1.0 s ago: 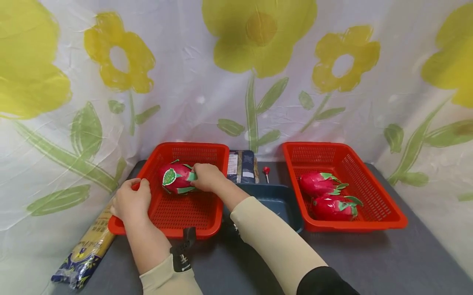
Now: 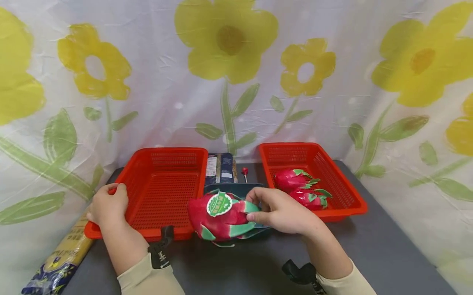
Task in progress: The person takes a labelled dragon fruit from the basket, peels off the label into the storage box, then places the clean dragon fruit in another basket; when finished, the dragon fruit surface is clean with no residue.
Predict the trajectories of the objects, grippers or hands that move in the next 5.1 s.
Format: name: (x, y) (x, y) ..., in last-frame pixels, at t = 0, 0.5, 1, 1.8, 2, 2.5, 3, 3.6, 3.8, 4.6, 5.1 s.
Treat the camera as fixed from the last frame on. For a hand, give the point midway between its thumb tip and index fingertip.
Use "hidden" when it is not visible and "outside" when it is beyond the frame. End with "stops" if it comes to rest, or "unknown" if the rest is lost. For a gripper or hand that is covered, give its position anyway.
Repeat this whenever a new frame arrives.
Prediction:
pink dragon fruit: (220, 217) (230, 251) (235, 250) (240, 250) (240, 251) (242, 249) (239, 248) (239, 248) (240, 248) (243, 250) (239, 246)
round green and white label: (219, 204) (224, 241) (238, 240) (241, 240) (240, 240) (237, 202) (240, 201) (242, 204) stops
left hand: (115, 184) (116, 184) (134, 166) (226, 248) (226, 249) (224, 249) (224, 249) (225, 249) (226, 248) (236, 240) (231, 232)
right hand: (240, 211) (245, 241) (250, 240) (245, 239) (238, 238) (236, 199) (236, 205) (236, 203) (235, 198) (317, 163) (332, 182)

